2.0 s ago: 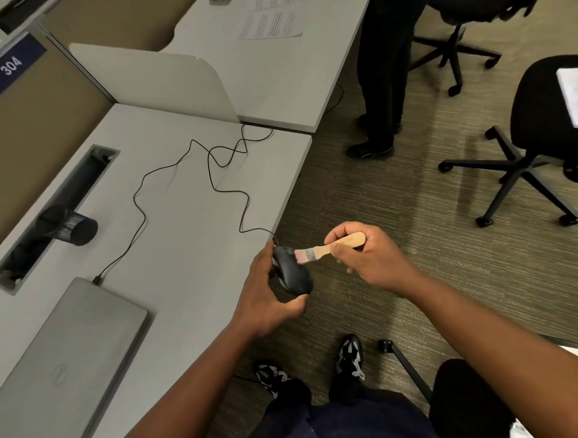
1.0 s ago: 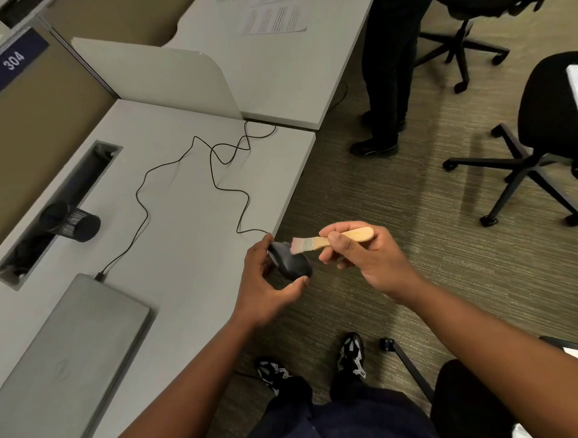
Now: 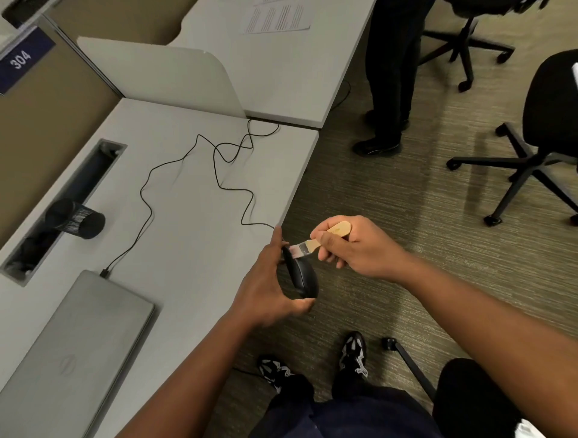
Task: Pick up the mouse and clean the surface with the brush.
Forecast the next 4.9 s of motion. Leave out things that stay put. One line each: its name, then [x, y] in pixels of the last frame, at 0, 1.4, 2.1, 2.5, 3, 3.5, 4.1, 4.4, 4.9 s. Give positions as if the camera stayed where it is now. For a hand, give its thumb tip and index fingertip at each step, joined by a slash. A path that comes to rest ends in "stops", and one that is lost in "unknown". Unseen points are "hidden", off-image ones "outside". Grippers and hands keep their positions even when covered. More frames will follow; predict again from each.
black wired mouse: [301, 274] [310, 280] [303, 276] [302, 260] stops
small wooden-handled brush: [320, 240] [315, 245] [317, 241] [336, 237] [329, 241] [323, 244] [329, 238] [327, 228] [329, 223]
left hand: [316, 306]/[279, 224] [321, 317]/[280, 217] [316, 310]/[285, 216] [316, 291]/[283, 222] [313, 298]/[282, 227] [312, 304]/[287, 230] [315, 305]/[295, 228] [315, 302]/[294, 226] [314, 300]/[294, 228]
right hand: [317, 233]/[313, 241] [310, 250]/[299, 249] [312, 240]/[308, 244] [330, 238]/[321, 230] [319, 243]/[314, 226] [315, 248]/[307, 230] [317, 239]/[313, 234] [319, 230]/[317, 222] [323, 228]/[319, 228]

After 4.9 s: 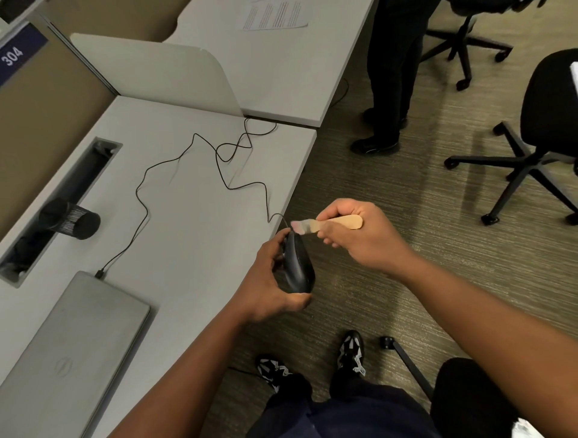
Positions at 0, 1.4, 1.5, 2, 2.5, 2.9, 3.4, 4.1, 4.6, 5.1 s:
small wooden-handled brush: [327, 225] [320, 238] [325, 249] [326, 252] [324, 226] [329, 256] [323, 242] [331, 232] [339, 226] [331, 252]
left hand: [311, 302]/[292, 230] [305, 304]/[288, 231] [303, 302]/[286, 230] [303, 299]/[293, 229] [305, 309]/[294, 237] [303, 307]/[291, 236] [307, 310]/[283, 231] [309, 309]/[264, 221] stops
right hand: [321, 230]/[317, 229] [317, 247]/[310, 244] [323, 254]/[315, 255] [323, 247]/[318, 250] [321, 229]/[316, 230] [327, 261]/[321, 261] [318, 250]/[306, 239] [330, 242]/[325, 233] [337, 231]/[331, 228] [329, 257]/[323, 257]

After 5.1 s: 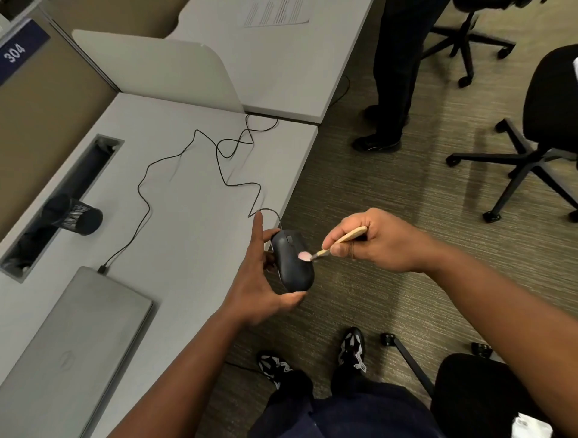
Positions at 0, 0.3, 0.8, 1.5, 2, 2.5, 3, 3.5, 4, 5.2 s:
black wired mouse: [293, 261] [292, 259] [300, 263] [286, 253] [288, 254] [284, 246] [286, 244] [288, 250] [287, 252] [294, 257]
small wooden-handled brush: [332, 246] [338, 260] [333, 220] [327, 253] [330, 255] [336, 250] [338, 248] [324, 248] [334, 255] [331, 258]
left hand: [305, 299]/[263, 213] [307, 298]/[263, 213] [310, 302]/[270, 216] [304, 286]/[251, 208] [304, 286]/[259, 212] [307, 285]/[268, 215] [306, 278]/[281, 220] [306, 286]/[281, 227] [304, 288]/[281, 229] [308, 293]/[259, 208]
right hand: [330, 250]/[324, 250] [338, 260]/[331, 261] [331, 224]/[325, 221] [325, 249]/[322, 253] [328, 257]/[322, 258] [331, 252]/[325, 253] [334, 249]/[329, 249] [328, 246]/[319, 247] [332, 252]/[328, 256] [325, 262]/[318, 263]

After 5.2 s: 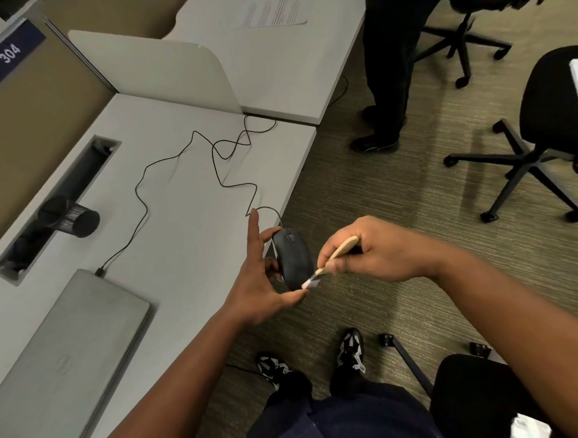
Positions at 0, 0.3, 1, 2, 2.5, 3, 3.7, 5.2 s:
black wired mouse: [294, 259] [298, 261] [305, 273] [309, 278] [313, 281] [317, 280] [312, 279] [318, 283]
small wooden-handled brush: [331, 261] [326, 257] [331, 242] [346, 234] [343, 233] [340, 234] [356, 238] [340, 240]
left hand: [308, 296]/[258, 210] [310, 299]/[266, 212] [309, 311]/[282, 222] [312, 319]/[284, 226] [316, 321]/[286, 227] [318, 319]/[289, 226] [316, 318]/[286, 227] [325, 320]/[301, 226]
right hand: [325, 265]/[318, 266] [319, 259]/[316, 262] [325, 250]/[325, 247] [339, 236]/[339, 236] [337, 234]/[336, 233] [333, 238]/[333, 237] [349, 234]/[348, 239] [332, 238]/[333, 246]

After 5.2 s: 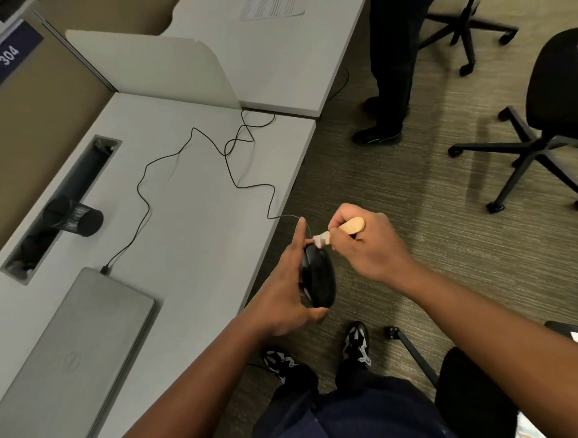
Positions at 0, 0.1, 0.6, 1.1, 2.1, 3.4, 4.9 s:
left hand: [326, 313]/[300, 220] [323, 310]/[297, 218] [323, 313]/[297, 219] [320, 316]/[297, 223] [318, 313]/[293, 222] [323, 324]/[301, 232] [323, 323]/[296, 231]
right hand: [331, 231]/[332, 239] [334, 239]/[334, 246] [327, 244]/[330, 249] [332, 242]/[331, 247] [336, 238]/[338, 234] [323, 236]/[326, 241] [340, 230]/[338, 237]

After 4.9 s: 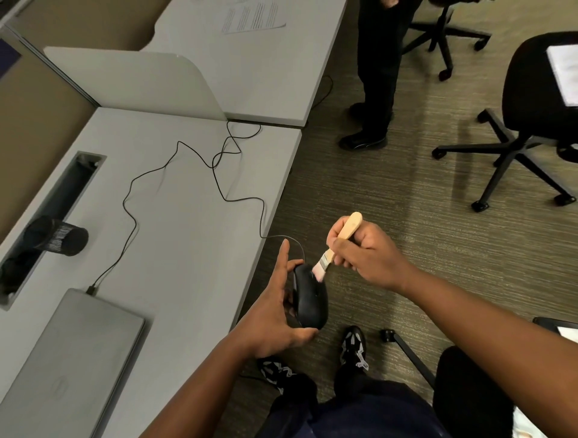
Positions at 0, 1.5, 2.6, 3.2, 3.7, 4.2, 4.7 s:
small wooden-handled brush: [337, 246] [330, 249] [344, 233] [320, 259] [338, 243] [337, 241] [348, 239]
right hand: [328, 240]/[327, 247] [319, 246]/[322, 251] [331, 230]/[331, 236] [311, 258]/[311, 256] [331, 243]/[328, 242] [332, 233]/[331, 239] [342, 230]/[339, 238]

